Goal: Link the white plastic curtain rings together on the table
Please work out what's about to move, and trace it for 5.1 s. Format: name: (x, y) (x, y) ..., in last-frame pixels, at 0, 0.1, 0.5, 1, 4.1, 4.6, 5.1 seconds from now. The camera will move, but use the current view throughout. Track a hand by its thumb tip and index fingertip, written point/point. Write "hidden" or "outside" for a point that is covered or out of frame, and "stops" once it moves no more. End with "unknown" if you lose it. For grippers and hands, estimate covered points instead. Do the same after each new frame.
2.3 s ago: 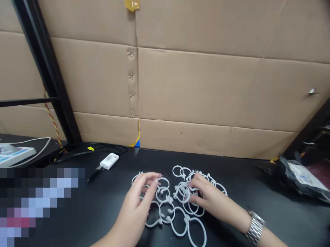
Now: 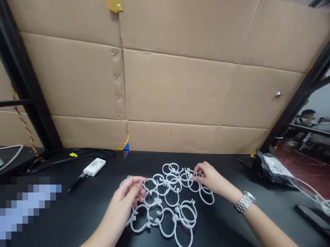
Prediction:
pile of white plastic curtain rings: (170, 196) (170, 196) (168, 195) (170, 192) (163, 179) stops
white plastic curtain ring: hidden hidden hidden hidden (169, 200) (164, 223) (161, 229)
left hand: (145, 181)/(148, 181) (145, 181)/(148, 181) (145, 182)/(150, 181) (171, 215)/(171, 184) (150, 201)/(159, 181) (159, 214)/(169, 198) (156, 212)/(167, 204)
right hand: (191, 175)/(193, 173) (192, 176)/(192, 174) (197, 171)/(195, 169) (199, 180)/(197, 176) (170, 209)/(164, 227) unknown

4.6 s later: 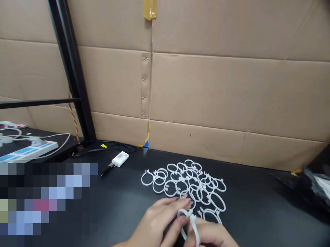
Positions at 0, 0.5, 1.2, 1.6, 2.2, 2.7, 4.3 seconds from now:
white plastic curtain ring: (188, 228) (185, 233) (187, 240) (184, 236) (185, 232) (186, 240) (176, 224)
left hand: (183, 217)/(194, 203) (179, 214)/(191, 209) (186, 227)/(193, 224) (182, 221)/(190, 216) (177, 217)/(189, 204) (178, 224)/(189, 221) (177, 216)/(184, 205)

